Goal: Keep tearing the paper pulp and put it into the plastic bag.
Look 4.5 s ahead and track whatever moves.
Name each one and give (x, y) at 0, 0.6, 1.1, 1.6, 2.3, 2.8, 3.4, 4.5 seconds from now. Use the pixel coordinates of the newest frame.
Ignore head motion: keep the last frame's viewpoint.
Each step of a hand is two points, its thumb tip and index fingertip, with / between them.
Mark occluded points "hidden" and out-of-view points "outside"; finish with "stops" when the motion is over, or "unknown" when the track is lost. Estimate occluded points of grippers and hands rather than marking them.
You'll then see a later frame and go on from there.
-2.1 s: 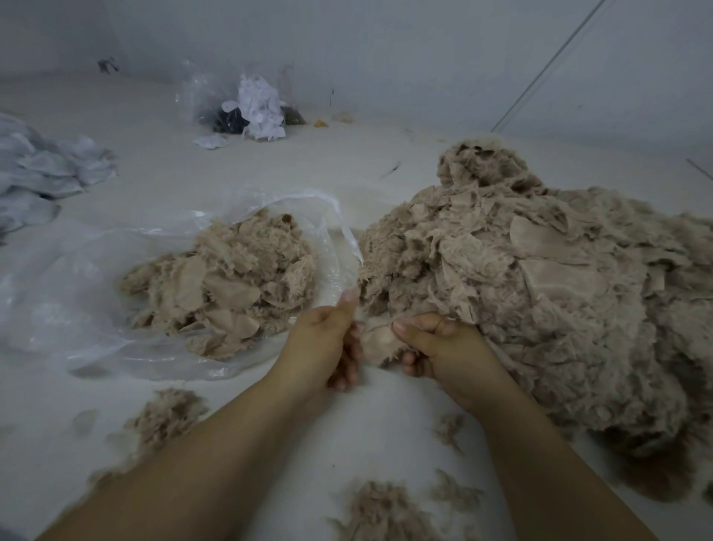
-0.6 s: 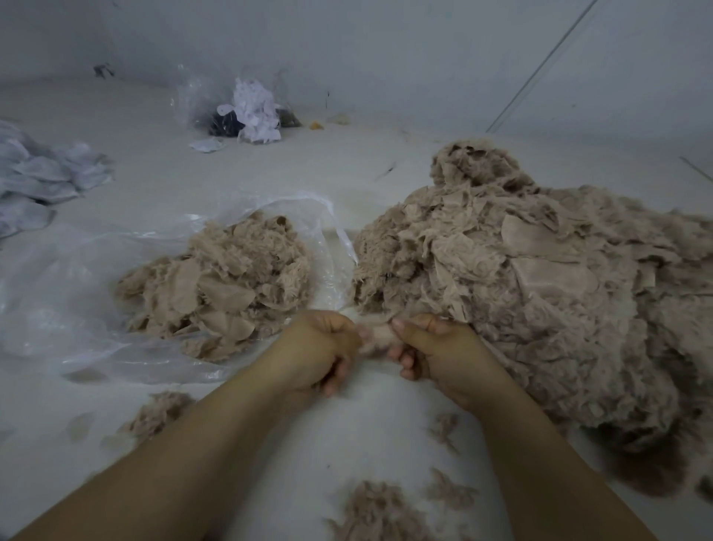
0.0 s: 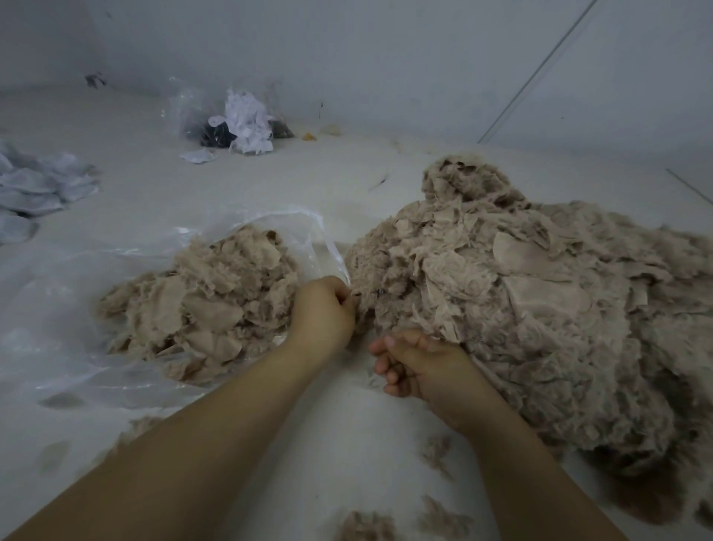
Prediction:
flat beige paper pulp piece: hidden (382, 361) (367, 348) (373, 368) (380, 363) (377, 357) (378, 358) (285, 279)
left hand: (350, 293)/(345, 305) (379, 351)/(379, 368) (348, 337)/(348, 346) (354, 324)/(352, 345) (390, 351)/(363, 389) (392, 379)/(368, 404) (377, 366)/(368, 389) (378, 356)/(381, 357)
right hand: (385, 338)/(369, 350) (384, 329)/(369, 331) (384, 326)/(368, 332) (373, 360)/(383, 356) (377, 350)/(391, 349) (377, 342)/(396, 352) (377, 339)/(387, 354) (388, 326)/(377, 304)

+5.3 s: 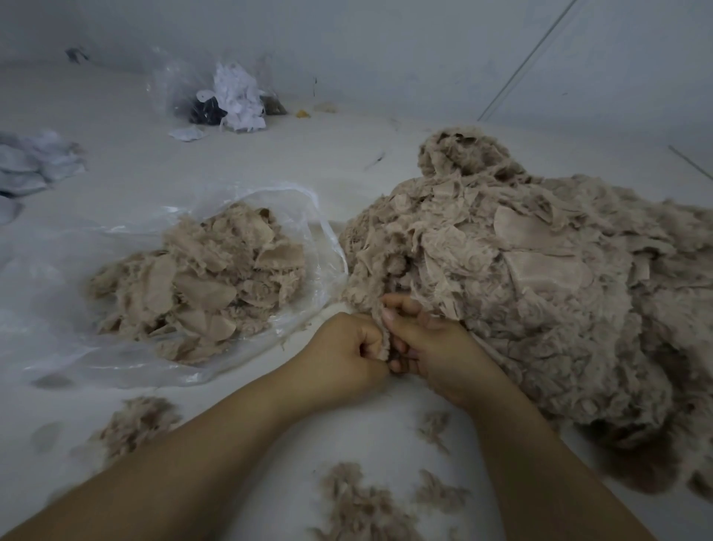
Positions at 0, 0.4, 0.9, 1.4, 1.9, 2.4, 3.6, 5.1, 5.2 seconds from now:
ragged beige paper pulp piece: (380, 329) (376, 337) (367, 328) (381, 359) (380, 347) (371, 358) (376, 344) (211, 208) (211, 208)
left hand: (370, 364)/(359, 361) (362, 384)/(350, 382) (345, 361)/(330, 366) (350, 396)/(341, 401) (386, 365)/(348, 381) (350, 308)/(345, 334) (358, 322)/(356, 357) (365, 291)/(350, 295) (378, 307)/(356, 311)
right hand: (380, 309)/(373, 310) (379, 312)/(385, 321) (381, 307)/(387, 319) (382, 310)/(378, 329) (365, 338)/(377, 353) (371, 340)/(372, 352) (367, 330)/(370, 348) (380, 313)/(375, 338) (382, 308)/(384, 334)

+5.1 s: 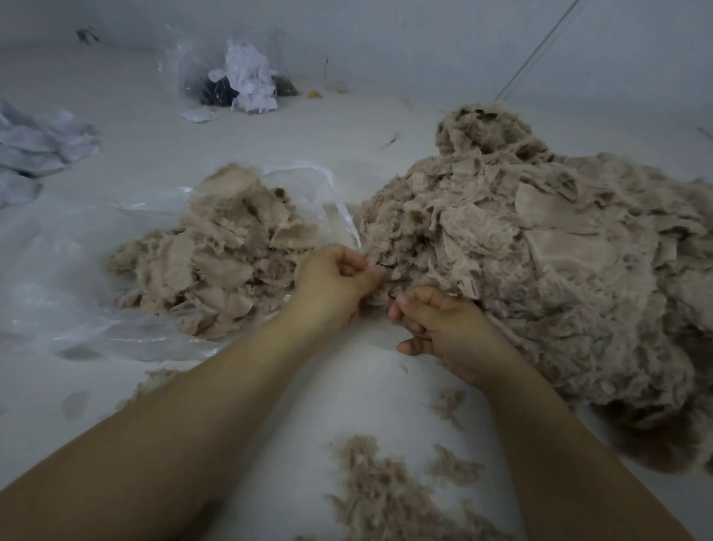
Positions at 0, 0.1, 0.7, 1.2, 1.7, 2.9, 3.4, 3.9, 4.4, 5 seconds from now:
small paper pulp shred: hidden hidden (401, 321) (378, 400) (378, 400) (378, 400) (378, 400) (378, 436) stops
beige paper pulp piece: hidden hidden hidden (400, 313) (390, 317) (402, 330) (392, 327) (395, 327) (392, 340) (387, 344)
left hand: (380, 271)/(365, 275) (393, 287)/(371, 291) (397, 321)/(404, 338) (406, 327)/(397, 307) (382, 329)/(376, 334) (389, 302)/(374, 305) (370, 301)/(368, 309) (397, 388)/(383, 398) (399, 361)/(378, 377) (388, 295)/(376, 314)
right hand: (395, 292)/(391, 316) (398, 287)/(400, 312) (406, 282)/(386, 291) (406, 286)/(399, 307) (409, 281)/(387, 293) (399, 299)/(380, 303) (389, 309)/(395, 316) (384, 309)/(396, 305) (388, 306)/(390, 311) (377, 319)/(383, 327)

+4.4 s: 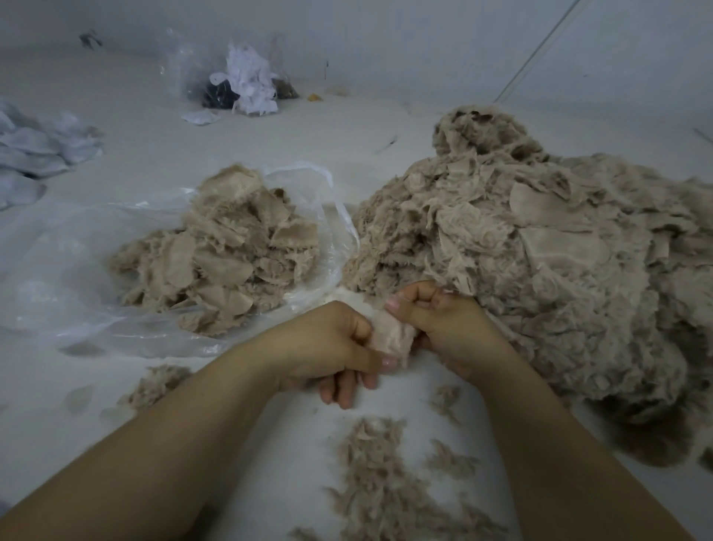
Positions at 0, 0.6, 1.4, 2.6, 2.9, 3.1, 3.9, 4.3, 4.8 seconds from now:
beige paper pulp piece: (390, 336) (385, 341) (383, 316) hidden hidden hidden hidden hidden hidden
rounded beige paper pulp piece: hidden hidden hidden (387, 308) (375, 308) (381, 285) (381, 316) (316, 235) hidden
left hand: (396, 357)/(376, 372) (386, 292)/(374, 312) (381, 301)/(369, 341) (378, 317)/(380, 327) (374, 319)/(366, 333) (355, 303)/(368, 295) (360, 275)/(366, 305) (316, 235)/(335, 251) (364, 266)/(374, 261)
right hand: (385, 302)/(388, 307) (375, 316)/(381, 324) (400, 286)/(393, 306) (394, 287)/(377, 276) (395, 284)/(380, 281) (394, 272)/(384, 301) (388, 307)/(388, 322) (397, 304)/(382, 310) (399, 302)/(388, 307)

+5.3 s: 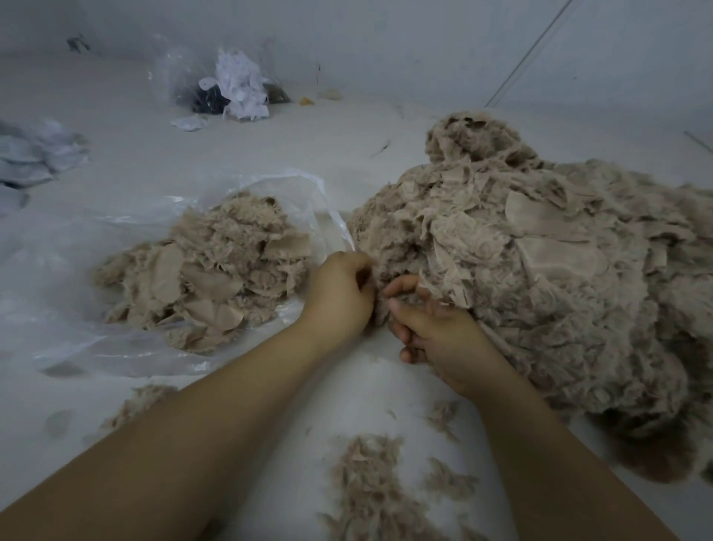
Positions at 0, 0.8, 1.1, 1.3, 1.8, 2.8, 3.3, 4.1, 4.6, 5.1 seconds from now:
small paper pulp shred: hidden (374, 309) (395, 429) (395, 429) (395, 429) (395, 429) (395, 429) (395, 429) (395, 429) hidden
beige paper pulp piece: hidden hidden hidden (382, 294) (374, 317) (362, 302) (376, 310) (383, 326) (375, 319) (388, 324)
left hand: (362, 284)/(374, 280) (364, 318)/(366, 327) (367, 337)/(376, 335) (385, 298)/(379, 299) (364, 329)/(368, 322) (351, 297)/(368, 297) (369, 311)/(365, 330) (379, 308)/(370, 292) (353, 295)/(346, 317) (375, 415)/(367, 416)
right hand: (387, 299)/(383, 296) (393, 297)/(378, 287) (397, 292)/(381, 292) (397, 294)/(378, 284) (388, 295)/(379, 295) (384, 300)/(377, 320) (372, 309)/(371, 322) (371, 334)/(371, 332) (381, 314)/(388, 329) (392, 318)/(383, 325)

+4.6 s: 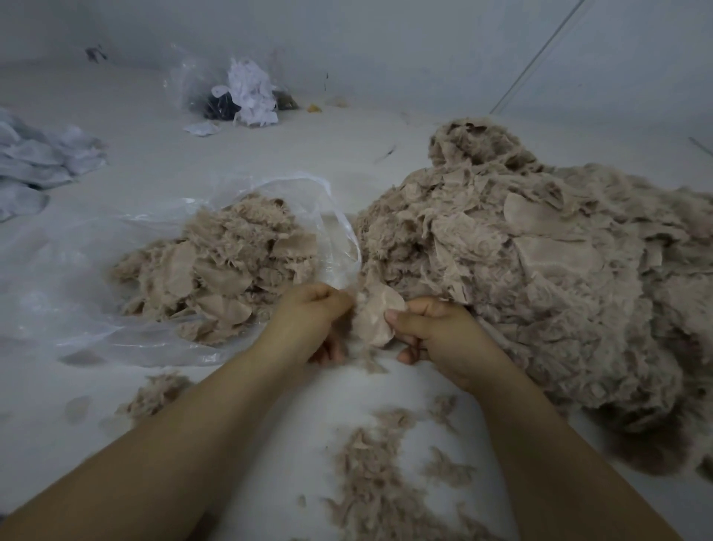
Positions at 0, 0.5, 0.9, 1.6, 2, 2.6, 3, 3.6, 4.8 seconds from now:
beige paper pulp piece: hidden hidden hidden (378, 293) (382, 312) (373, 319) (376, 309) (378, 311) (381, 318)
left hand: (357, 292)/(350, 313) (377, 406)/(368, 408) (388, 344)/(366, 369) (367, 293)/(373, 307) (374, 317)/(373, 335) (373, 305)/(379, 328) (365, 283)/(376, 315) (369, 305)/(372, 317) (391, 332)/(378, 358)
right hand: (384, 310)/(390, 326) (395, 315)/(386, 322) (381, 312)/(399, 340) (392, 291)/(380, 302) (395, 288)/(380, 302) (374, 312)/(381, 315) (378, 318)/(379, 308) (379, 313)/(394, 321) (383, 304)/(404, 315)

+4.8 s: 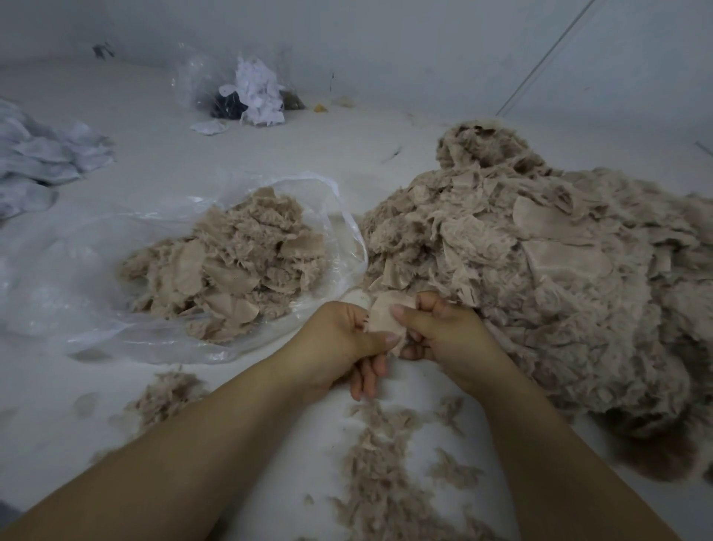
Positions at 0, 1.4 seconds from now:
beige paper pulp piece: (388, 319) (349, 251)
left hand: (398, 333)/(385, 359) (336, 263)/(349, 266)

